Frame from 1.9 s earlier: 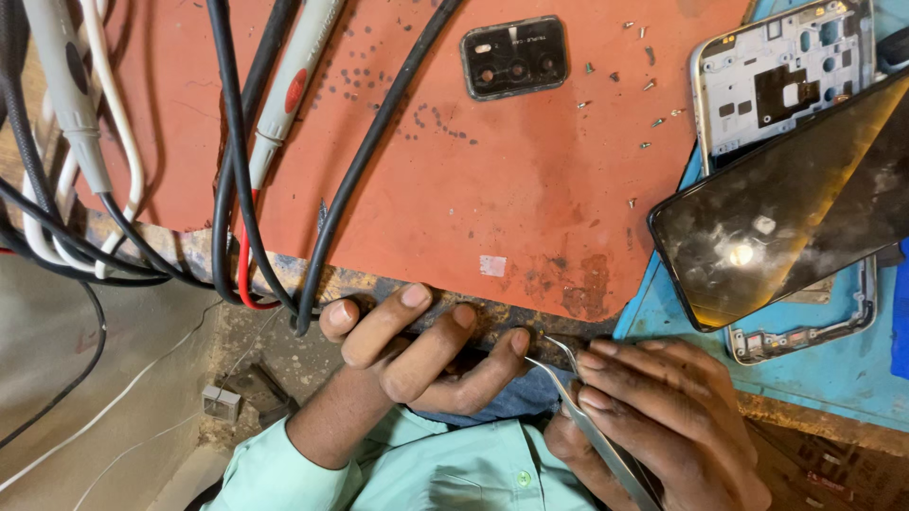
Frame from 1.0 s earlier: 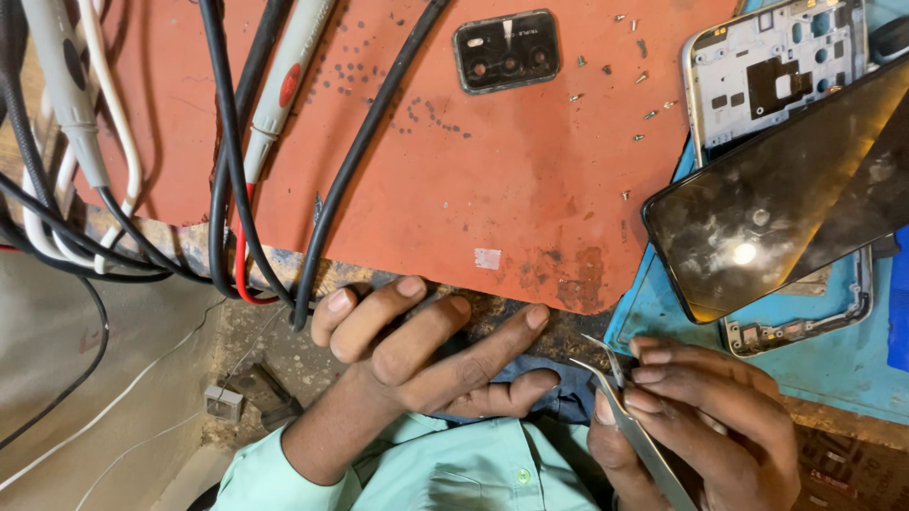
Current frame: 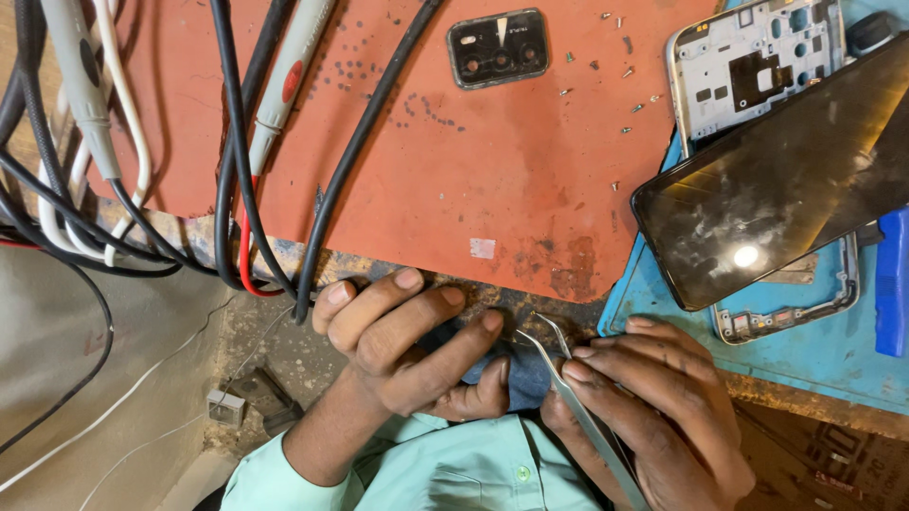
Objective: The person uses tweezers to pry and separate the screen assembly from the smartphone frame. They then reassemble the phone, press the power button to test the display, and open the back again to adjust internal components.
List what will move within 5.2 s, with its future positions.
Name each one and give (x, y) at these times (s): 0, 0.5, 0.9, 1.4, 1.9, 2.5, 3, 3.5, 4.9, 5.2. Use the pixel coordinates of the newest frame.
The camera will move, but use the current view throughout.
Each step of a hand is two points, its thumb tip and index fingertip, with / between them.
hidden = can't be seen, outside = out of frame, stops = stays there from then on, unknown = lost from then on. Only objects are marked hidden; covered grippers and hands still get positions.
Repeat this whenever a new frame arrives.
curved metal tweezers: (598, 436) (623, 424) (613, 429) (611, 428) (609, 428) (609, 428) (609, 426) (624, 428) (832, 420) outside
left hand: (508, 359)/(497, 328) (505, 346)/(528, 335) (510, 361)/(529, 341) (516, 361)/(528, 342) (518, 366)/(530, 338) (507, 361)/(530, 339) (512, 367)/(528, 340) (514, 352)/(531, 341) (662, 334)/(665, 300) (857, 281)/outside
right hand: (551, 392)/(577, 371) (578, 396)/(605, 371) (569, 398)/(589, 388) (567, 399)/(586, 386) (567, 400)/(588, 386) (569, 400)/(589, 384) (571, 400)/(590, 389) (587, 406)/(606, 401) (837, 409)/(826, 394) outside

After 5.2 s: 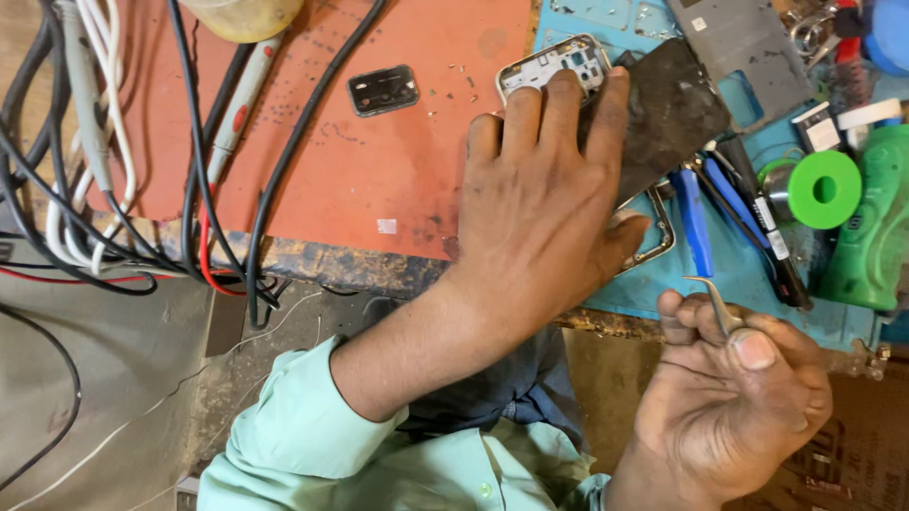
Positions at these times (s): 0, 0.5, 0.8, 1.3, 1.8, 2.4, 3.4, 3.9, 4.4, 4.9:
curved metal tweezers: (746, 345) (762, 363) (766, 380) (678, 315) (697, 331) (737, 351) (730, 431) (705, 413) (687, 421) (685, 453)
black smartphone with back removed: (632, 131) (679, 91) (613, 172) (522, 228) (509, 234) (540, 296) (556, 326) (527, 326) (522, 331) (522, 347)
left hand: (640, 222)/(619, 64) (666, 186)/(679, 34) (620, 288)/(605, 126) (509, 293)/(524, 159) (498, 283)/(525, 130) (496, 384)/(564, 205) (509, 437)/(585, 259) (479, 407)/(539, 241) (477, 421)/(527, 267) (485, 423)/(541, 271)
right hand: (748, 349)/(748, 343) (761, 362)/(760, 352) (763, 371)/(772, 363) (663, 322)/(703, 300) (668, 354)/(739, 331) (703, 368)/(750, 334) (744, 481)/(789, 396) (716, 418)/(757, 370) (752, 456)/(736, 388) (772, 466)/(748, 416)

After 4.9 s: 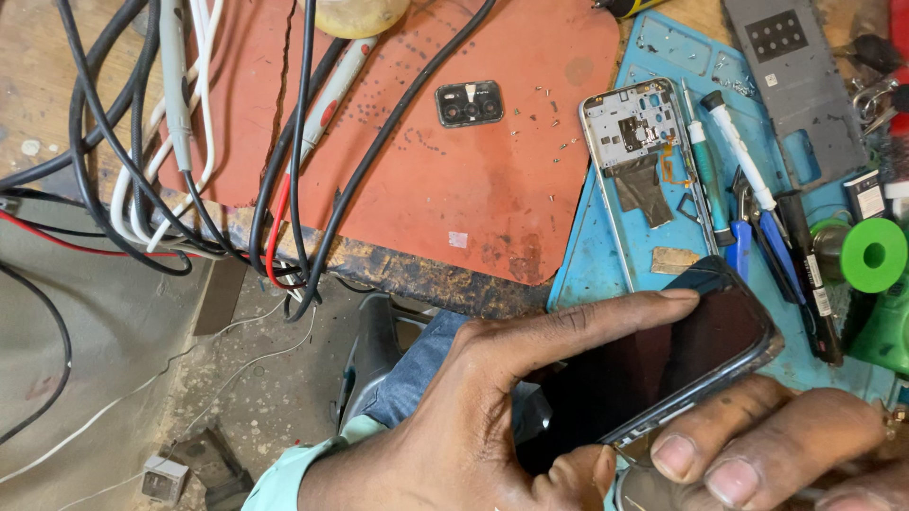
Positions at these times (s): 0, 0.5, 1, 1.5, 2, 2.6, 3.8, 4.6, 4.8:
curved metal tweezers: (760, 505) (756, 506) (751, 502) (750, 502) (742, 501) (739, 496) (741, 489) (738, 480) (739, 479)
black smartphone with back removed: (622, 383) (610, 378) (602, 373) (602, 370) (599, 368) (594, 368) (592, 357) stops
left hand: (592, 456)/(665, 315) (636, 447)/(656, 296) (628, 441)/(649, 288) (618, 438)/(655, 286) (615, 446)/(642, 294) (600, 436)/(638, 291) (628, 435)/(638, 278) (559, 434)/(637, 274) (594, 423)/(639, 274)
right hand: outside/(842, 478) outside/(850, 479) outside/(837, 479) outside/(841, 475) outside/(833, 481) (878, 505)/(831, 480) (867, 503)/(823, 485) (883, 494)/(826, 472) (881, 500)/(825, 477)

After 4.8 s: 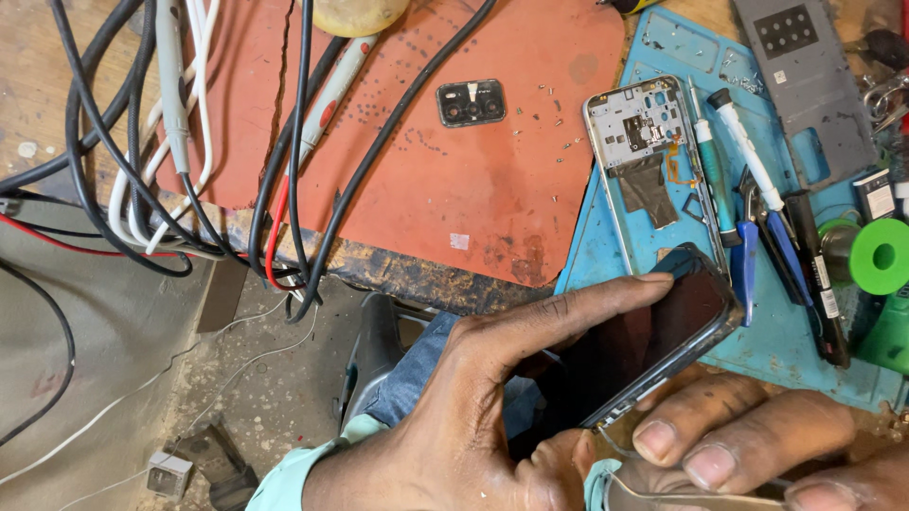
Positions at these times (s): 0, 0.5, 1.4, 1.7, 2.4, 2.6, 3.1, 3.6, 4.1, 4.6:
curved metal tweezers: (746, 495) (749, 492) (784, 463) (788, 450) (702, 403) (716, 414) (718, 404) (706, 400) (700, 386) (688, 375)
black smartphone with back removed: (594, 372) (588, 371) (555, 374) (537, 357) (548, 352) (538, 342) (534, 336) (531, 331) (531, 326) (523, 320)
left hand: (600, 456)/(646, 285) (566, 426)/(639, 287) (485, 359)/(617, 322) (467, 333)/(597, 274) (555, 382)/(499, 204) (556, 385)/(486, 202) (554, 392)/(470, 215) (553, 394)/(467, 214) (554, 389)/(474, 213) (544, 378)/(475, 203)
right hand: outside/(836, 498) (874, 505)/(826, 489) (761, 455)/(820, 453) (769, 450)/(793, 438) (605, 384)/(602, 352) (608, 396)/(604, 363) (602, 398)/(609, 380) (595, 387)/(604, 377) (587, 388)/(588, 384) (581, 373)/(574, 369)

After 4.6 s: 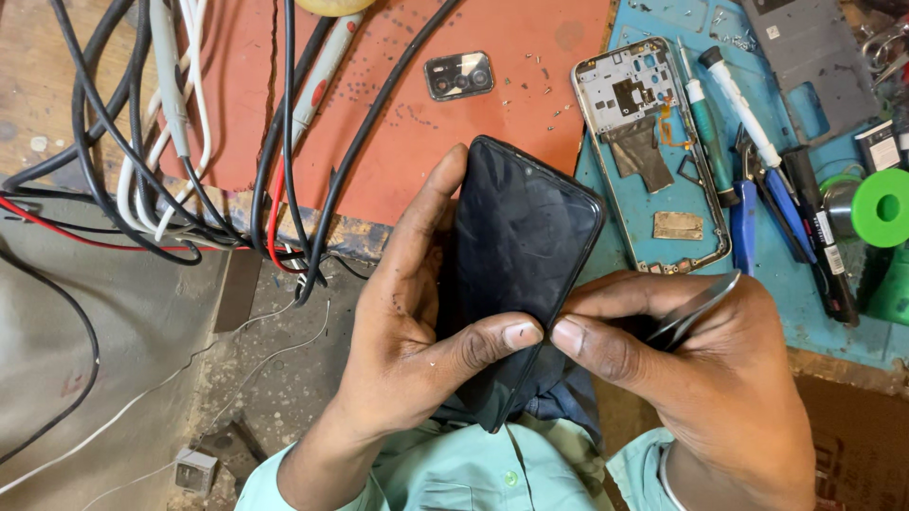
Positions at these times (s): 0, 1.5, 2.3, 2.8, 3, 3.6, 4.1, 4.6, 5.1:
curved metal tweezers: (676, 325) (677, 329) (679, 323) (675, 327) (664, 362) (749, 399) (674, 467) outside (742, 378)
black smartphone with back removed: (511, 281) (513, 284) (516, 282) (507, 280) (488, 280) (485, 328) (431, 419) (448, 388) (472, 350)
left hand: (531, 330)/(457, 168) (534, 327)/(465, 167) (541, 332)/(466, 166) (525, 313)/(451, 148) (515, 306)/(451, 164) (469, 357)/(493, 200) outside/(400, 403) (399, 439)/(429, 372) (458, 348)/(473, 303)
right hand: (572, 331)/(567, 329) (577, 331)/(567, 324) (577, 337)/(568, 332) (570, 329)/(562, 314) (559, 356)/(561, 318) (705, 387)/(661, 400) (505, 483)/(513, 457) (503, 447)/(537, 412) (840, 413)/(699, 366)

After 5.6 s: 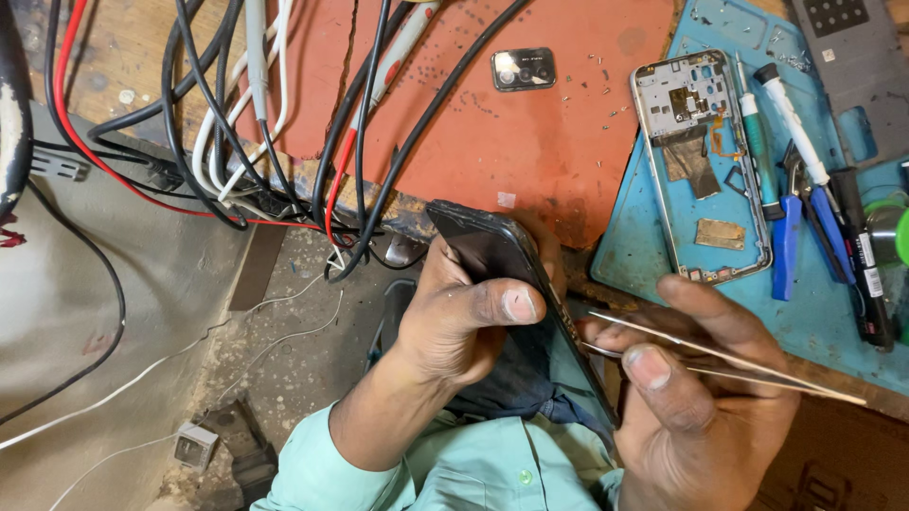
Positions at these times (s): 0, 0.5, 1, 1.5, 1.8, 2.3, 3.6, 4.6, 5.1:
right hand: (654, 358)/(667, 305) (643, 355)/(663, 336) (639, 357)/(663, 338) (645, 351)/(663, 338) (642, 348)/(661, 333) (645, 352)/(661, 338) (665, 359)/(671, 327) (647, 365)/(660, 337) (651, 363)/(659, 340)

